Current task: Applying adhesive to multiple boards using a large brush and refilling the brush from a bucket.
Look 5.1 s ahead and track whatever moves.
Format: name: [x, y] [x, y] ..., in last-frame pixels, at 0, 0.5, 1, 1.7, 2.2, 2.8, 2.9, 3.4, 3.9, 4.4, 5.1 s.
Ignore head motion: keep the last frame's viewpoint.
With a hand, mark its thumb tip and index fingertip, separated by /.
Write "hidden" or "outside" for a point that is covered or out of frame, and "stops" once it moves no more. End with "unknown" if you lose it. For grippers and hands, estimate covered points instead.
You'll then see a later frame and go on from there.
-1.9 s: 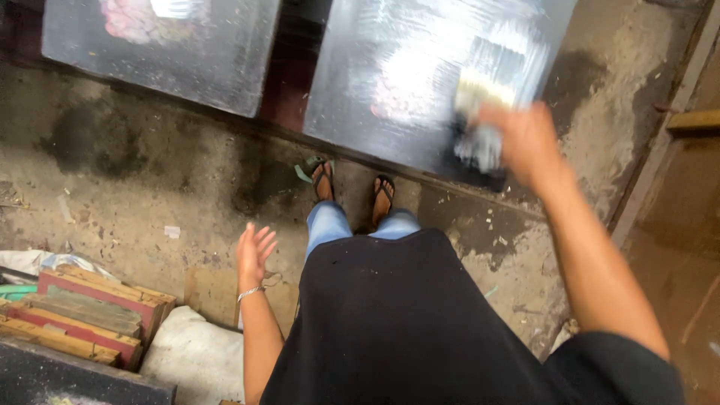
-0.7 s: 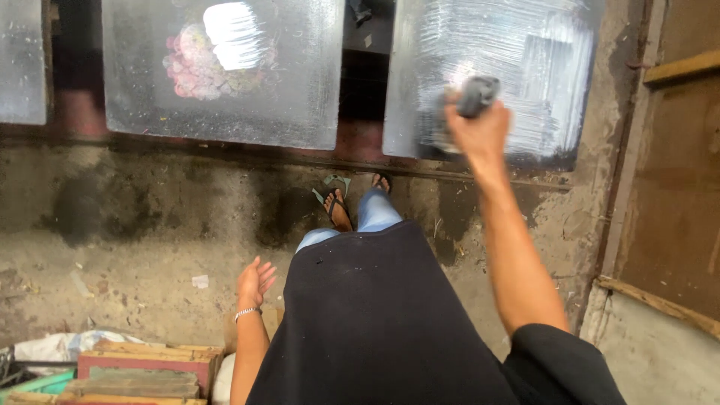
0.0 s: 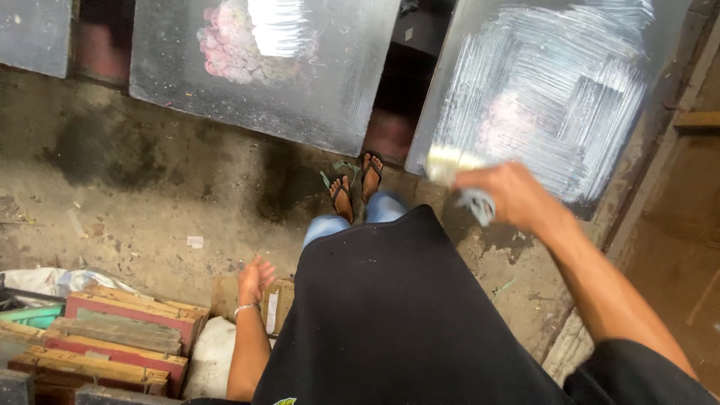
large brush with gray wrapped handle: [464, 186] [516, 25] [540, 174] [659, 93] outside [306, 63] [194, 49] outside outside outside [294, 42]
left hand: [257, 255]/[258, 260] [255, 235]/[255, 237] [259, 227]/[257, 230] [246, 205]/[246, 207] [189, 178]/[193, 186] [40, 148]/[50, 155] [56, 145]/[67, 151] [44, 154]/[57, 160] [95, 178]/[110, 182] [98, 161]/[107, 166] [54, 139]/[68, 143]
right hand: [469, 200]/[449, 181] [508, 52]/[502, 35] [533, 177]/[555, 176] [661, 80]/[661, 73] outside [295, 62]/[290, 59] [178, 57]/[184, 54] outside outside outside [291, 34]/[289, 55]

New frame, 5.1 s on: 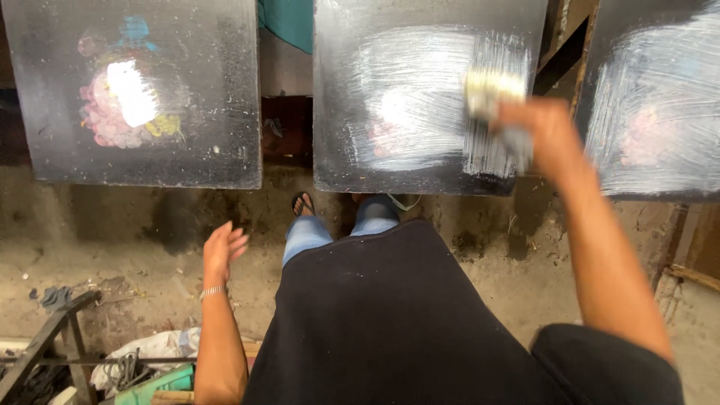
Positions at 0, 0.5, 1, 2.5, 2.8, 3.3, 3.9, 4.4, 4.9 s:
large brush with gray wrapped handle: [503, 115] [456, 166] [504, 164] [502, 124] [413, 67] outside [22, 52] [26, 127] [28, 76]
left hand: [234, 225]/[236, 225] [211, 268]/[216, 267] [197, 295]/[202, 295] [178, 233]/[184, 234] [175, 221]/[179, 221] [163, 227]/[170, 226] [45, 257]/[63, 253] outside outside/[5, 235]
right hand: [503, 110]/[494, 125] [446, 146]/[456, 155] [486, 155]/[489, 158] [491, 123]/[497, 115] [413, 72]/[422, 66] outside [28, 63]/[30, 51] [21, 136]/[32, 130] [19, 70]/[29, 72]

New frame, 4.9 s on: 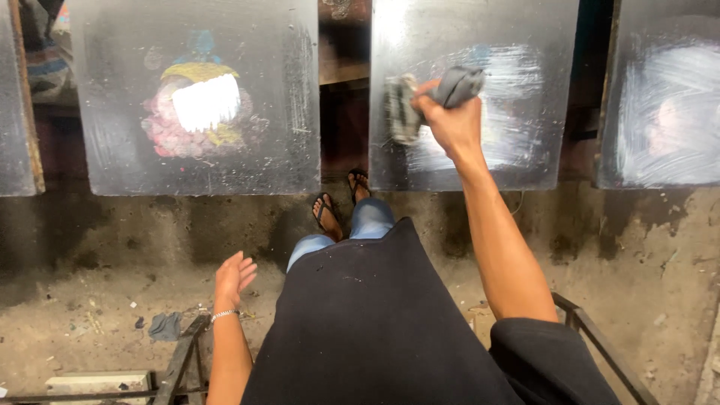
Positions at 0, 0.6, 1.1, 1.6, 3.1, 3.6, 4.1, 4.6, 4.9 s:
large brush with gray wrapped handle: [431, 99] [460, 28] [437, 46] [557, 117] [560, 166] [435, 155] [422, 109] [571, 140] [455, 84]
left hand: [240, 256]/[240, 257] [269, 241]/[269, 244] [273, 247]/[273, 247] [303, 267]/[301, 266] [242, 312]/[243, 309] [231, 302]/[233, 301] [226, 286]/[228, 286] [220, 269]/[221, 269] [210, 245]/[212, 244]
right hand: [427, 94]/[430, 96] [463, 23]/[464, 15] [437, 42]/[435, 38] [566, 123]/[550, 121] [560, 150]/[559, 161] [431, 161]/[424, 160] [431, 119]/[417, 115] [560, 130]/[565, 127] [450, 84]/[454, 80]

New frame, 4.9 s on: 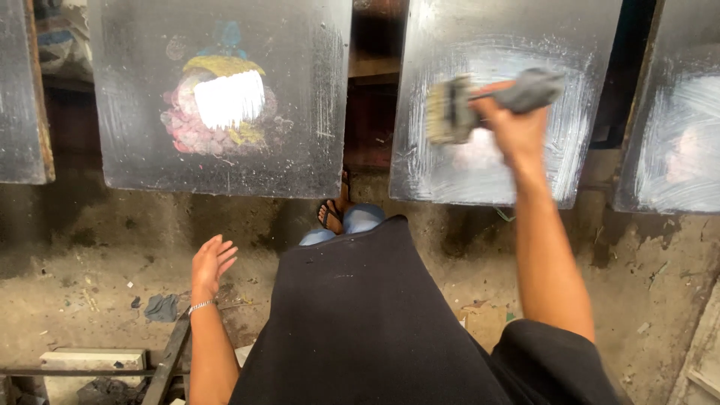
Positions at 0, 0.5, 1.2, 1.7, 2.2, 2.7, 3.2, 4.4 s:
large brush with gray wrapped handle: [487, 101] [406, 41] [308, 143] [286, 148] [290, 44] [325, 29] [287, 184] [121, 163]
left hand: [219, 240]/[220, 239] [197, 247]/[202, 249] [23, 259]/[36, 259] [39, 287]/[56, 289] [30, 293]/[43, 295] [82, 295]/[96, 295] [135, 260]/[144, 260] [30, 304]/[44, 298]
right hand: [482, 101]/[486, 98] [401, 33]/[407, 27] [299, 138]/[292, 133] [277, 135]/[283, 142] [282, 32]/[286, 34] [320, 18]/[318, 15] [283, 210]/[286, 188] [116, 173]/[112, 170]

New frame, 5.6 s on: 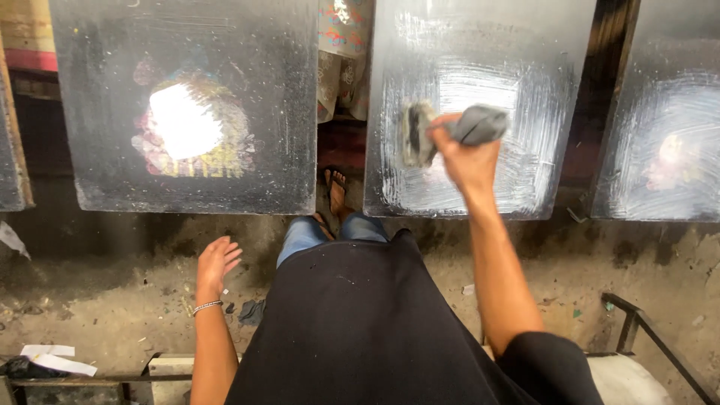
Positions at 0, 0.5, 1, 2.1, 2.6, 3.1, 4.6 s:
large brush with gray wrapped handle: [448, 130] [374, 84] [170, 134] [285, 43] [271, 31] [255, 200] [94, 176]
left hand: [224, 242]/[225, 239] [181, 269]/[187, 270] [29, 277]/[44, 276] [42, 273]/[59, 276] [70, 268]/[84, 269] [65, 276]/[76, 278] outside
right hand: [443, 129]/[471, 116] [364, 75]/[371, 69] [158, 135]/[167, 136] [264, 19]/[285, 19] [257, 8]/[259, 7] [259, 207]/[240, 198] [83, 184]/[80, 179]

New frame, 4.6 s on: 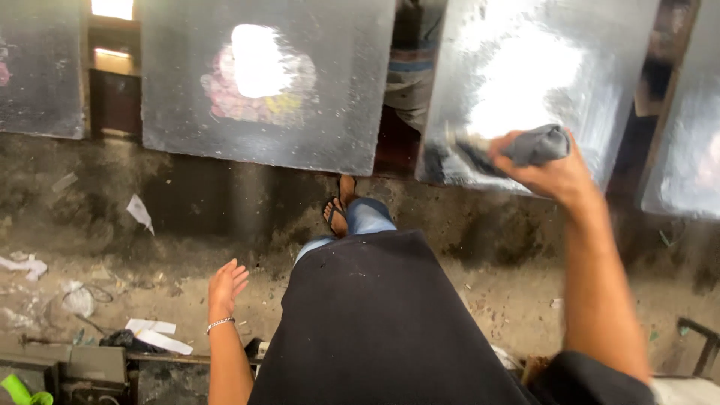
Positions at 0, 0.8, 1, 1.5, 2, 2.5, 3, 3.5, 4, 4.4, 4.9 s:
large brush with gray wrapped handle: [509, 152] [548, 164] [616, 127] [626, 25] [451, 20] [315, 83] [319, 110] outside outside outside [346, 133]
left hand: [234, 259]/[234, 261] [226, 224]/[227, 226] [215, 204]/[215, 205] [211, 215]/[210, 220] [143, 221]/[148, 226] [10, 207]/[22, 210] [5, 193]/[21, 196] [35, 204]/[49, 210] [79, 219]/[91, 223] [89, 225]/[99, 227] [148, 242]/[155, 244]
right hand: [484, 158]/[481, 154] [545, 158]/[544, 161] [595, 113]/[593, 119] [609, 20]/[614, 20] [450, 9]/[458, 1] [308, 85]/[312, 82] [313, 83]/[318, 92] outside outside outside [350, 138]/[332, 133]

